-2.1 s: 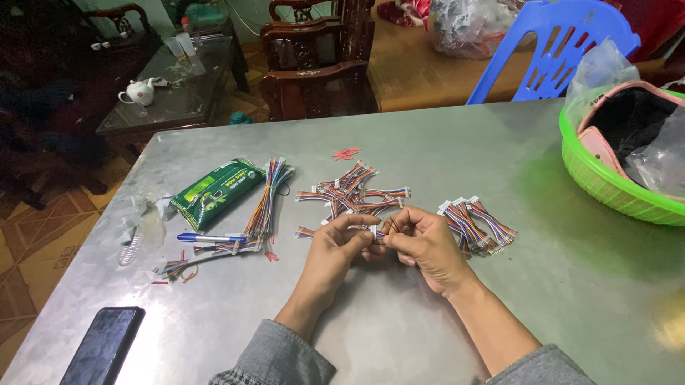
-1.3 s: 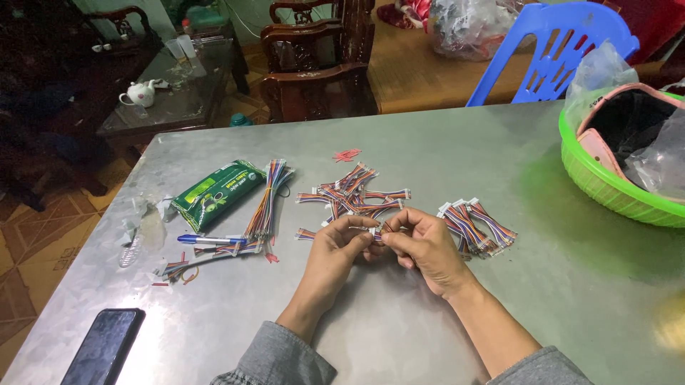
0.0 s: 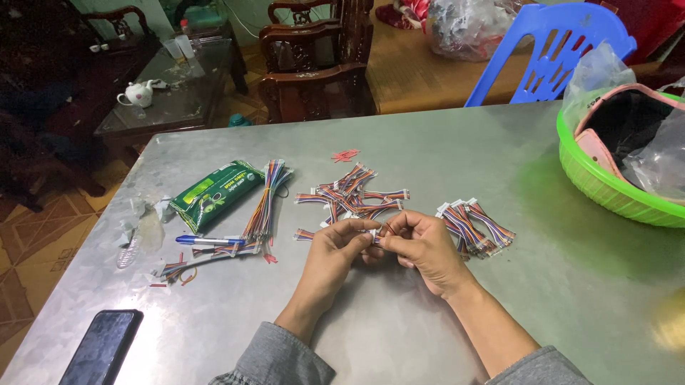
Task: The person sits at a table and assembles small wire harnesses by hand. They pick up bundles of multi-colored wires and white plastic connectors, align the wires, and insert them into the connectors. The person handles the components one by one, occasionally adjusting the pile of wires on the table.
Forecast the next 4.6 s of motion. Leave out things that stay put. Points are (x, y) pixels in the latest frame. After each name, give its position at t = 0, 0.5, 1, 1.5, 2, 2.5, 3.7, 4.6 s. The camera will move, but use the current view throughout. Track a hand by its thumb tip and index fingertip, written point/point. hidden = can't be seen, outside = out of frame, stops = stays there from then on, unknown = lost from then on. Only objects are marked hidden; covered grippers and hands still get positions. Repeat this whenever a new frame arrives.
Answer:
multi-colored wire harness with white connectors: (386, 230) (393, 243) (394, 245) (399, 247) (400, 247) (395, 244) (387, 236) (387, 236)
right hand: (379, 243)/(388, 240) (383, 236)/(385, 237) (377, 237)/(380, 239) (386, 229)/(378, 234) (385, 230)/(380, 234) (381, 240)/(384, 236) stops

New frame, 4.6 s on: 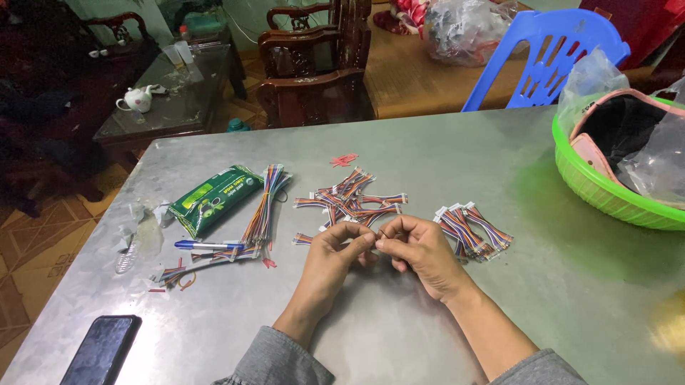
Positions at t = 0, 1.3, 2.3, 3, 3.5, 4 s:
multi-colored wire harness with white connectors: (385, 240) (381, 243) (379, 243) (433, 221) hidden hidden
multi-colored wire harness with white connectors: hidden hidden hidden (385, 234) (388, 225) (391, 217)
left hand: (372, 236)/(373, 235) (370, 242)/(373, 232) (370, 242)/(375, 233) (333, 233)/(334, 209) (344, 249)/(348, 229) (339, 250)/(356, 250)
right hand: (376, 245)/(383, 242) (379, 240)/(386, 239) (376, 250)/(385, 247) (419, 222)/(424, 213) (407, 225)/(404, 224) (413, 213)/(412, 206)

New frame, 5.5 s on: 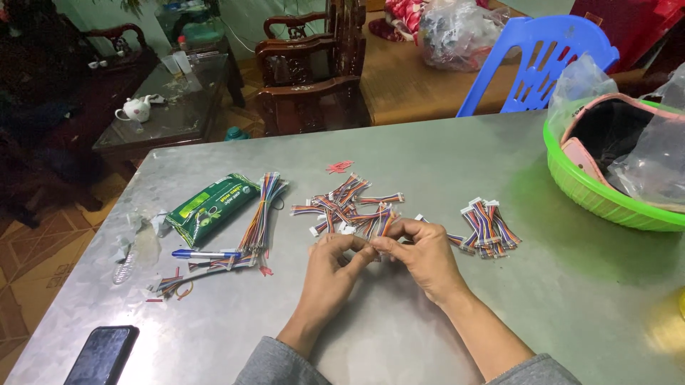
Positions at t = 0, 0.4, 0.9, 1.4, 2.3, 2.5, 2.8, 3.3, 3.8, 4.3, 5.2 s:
multi-colored wire harness with white connectors: (383, 225) (381, 225) (398, 225) (392, 228) (383, 235) (386, 238) (386, 241) (378, 235) (383, 233) (386, 232) (382, 235)
left hand: (374, 248)/(377, 258) (371, 251)/(372, 250) (368, 262)/(365, 252) (360, 243)/(358, 244) (362, 237)/(366, 226) (362, 237)/(366, 227) (361, 238)/(366, 231) (361, 242)/(367, 231) (368, 240)/(372, 235) (368, 251)/(371, 230) (364, 251)/(369, 231)
right hand: (374, 239)/(381, 246) (374, 231)/(376, 226) (392, 227)/(396, 231) (383, 233)/(385, 236) (372, 245)/(375, 241) (371, 249)/(375, 245) (369, 251)/(374, 247) (372, 246)/(376, 247) (375, 242)/(380, 238) (375, 248)/(381, 244) (371, 247)/(378, 247)

